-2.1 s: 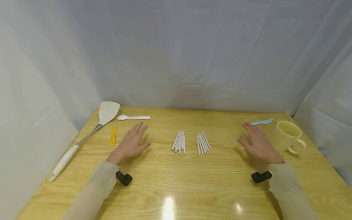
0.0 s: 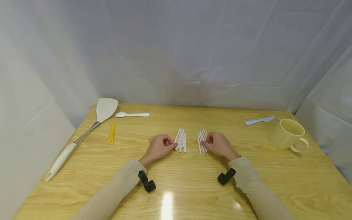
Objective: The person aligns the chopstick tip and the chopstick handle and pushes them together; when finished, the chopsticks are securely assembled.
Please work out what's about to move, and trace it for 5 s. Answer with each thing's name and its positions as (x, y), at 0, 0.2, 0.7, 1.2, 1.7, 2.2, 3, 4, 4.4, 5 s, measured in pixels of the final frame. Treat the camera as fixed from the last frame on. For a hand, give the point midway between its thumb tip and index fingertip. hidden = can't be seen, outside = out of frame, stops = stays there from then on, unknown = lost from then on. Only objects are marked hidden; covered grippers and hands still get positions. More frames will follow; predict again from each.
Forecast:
white chopstick handle: (177, 136) (177, 137) (176, 136) (174, 132) (178, 131) (182, 133) (190, 142) stops
white chopstick tip: (205, 135) (205, 135) (205, 136) (203, 137) (201, 137) (205, 130) (211, 124) (209, 125) (209, 126) (208, 128)
left hand: (170, 144) (169, 144) (168, 144) (167, 140) (169, 139) (172, 140) (179, 148) stops
right hand: (199, 142) (199, 142) (198, 143) (198, 143) (200, 140) (200, 132) (200, 127) (199, 129) (198, 130) (197, 131)

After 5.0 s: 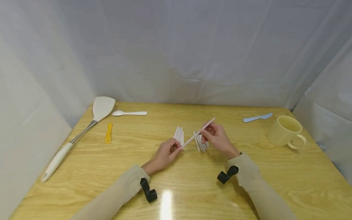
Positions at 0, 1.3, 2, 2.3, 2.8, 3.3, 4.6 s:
white chopstick handle: (189, 141) (194, 157) (178, 145) (168, 141) (154, 142) (148, 144) (142, 146)
white chopstick tip: (206, 126) (196, 129) (178, 121) (168, 119) (156, 120) (150, 128) (145, 127)
left hand: (177, 148) (190, 154) (177, 144) (166, 141) (153, 141) (147, 142) (145, 139)
right hand: (195, 130) (189, 134) (192, 130) (197, 129) (201, 132) (202, 133) (202, 137)

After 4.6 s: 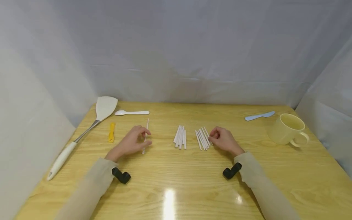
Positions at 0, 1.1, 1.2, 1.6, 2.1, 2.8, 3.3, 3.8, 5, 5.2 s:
white chopstick handle: (178, 137) (178, 137) (179, 136) (179, 136) (182, 129) (191, 139) (194, 148) (195, 149) stops
white chopstick tip: (208, 136) (212, 136) (212, 135) (210, 134) (210, 130) (210, 124) (210, 126) (207, 126) stops
left hand: (147, 138) (172, 145) (173, 145) (172, 145) (173, 139) (182, 148) (187, 158) stops
right hand: (204, 136) (208, 138) (208, 138) (209, 139) (210, 136) (205, 129) (200, 129) stops

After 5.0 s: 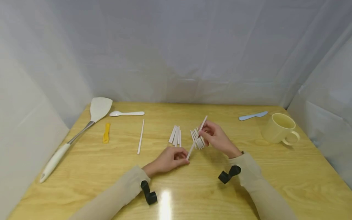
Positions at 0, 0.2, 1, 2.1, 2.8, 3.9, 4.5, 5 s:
white chopstick handle: (191, 150) (190, 151) (191, 151) (189, 151) (192, 151) (181, 150) (158, 144) (155, 146)
white chopstick tip: (202, 126) (201, 127) (201, 128) (198, 130) (197, 127) (182, 126) (157, 122) (156, 129)
left hand: (184, 159) (185, 159) (184, 160) (183, 161) (187, 155) (179, 149) (158, 142) (153, 145)
right hand: (193, 130) (194, 130) (192, 133) (189, 136) (190, 133) (193, 133) (196, 133) (197, 135)

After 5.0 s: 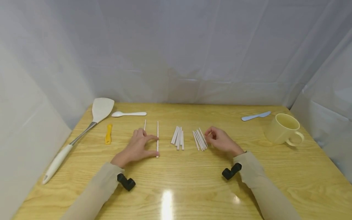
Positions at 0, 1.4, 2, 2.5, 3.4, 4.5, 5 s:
white chopstick handle: (158, 147) (141, 146) stops
white chopstick tip: (158, 130) (144, 128) stops
white chopstick handle: (179, 140) (179, 140) (179, 140) (179, 140) (180, 138) (187, 137) (190, 147)
white chopstick tip: (203, 136) (205, 136) (205, 135) (205, 135) (208, 131) (209, 128) (209, 126)
left hand: (155, 145) (140, 144) (151, 140) (162, 144) (172, 147) (177, 144) (184, 155)

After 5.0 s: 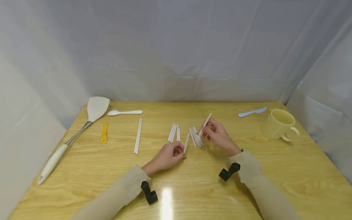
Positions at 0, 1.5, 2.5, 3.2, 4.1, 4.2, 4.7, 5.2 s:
white chopstick handle: (186, 144) (190, 147) (191, 148) (193, 160) (162, 147) (159, 146) (156, 148) (153, 147)
white chopstick tip: (205, 123) (200, 125) (199, 127) (194, 134) (162, 122) (159, 122) (159, 130) (155, 128)
left hand: (180, 152) (184, 153) (184, 150) (190, 153) (160, 140) (157, 139) (154, 143) (152, 143)
right hand: (196, 127) (192, 129) (191, 131) (188, 137) (196, 132) (196, 133) (196, 134) (195, 136)

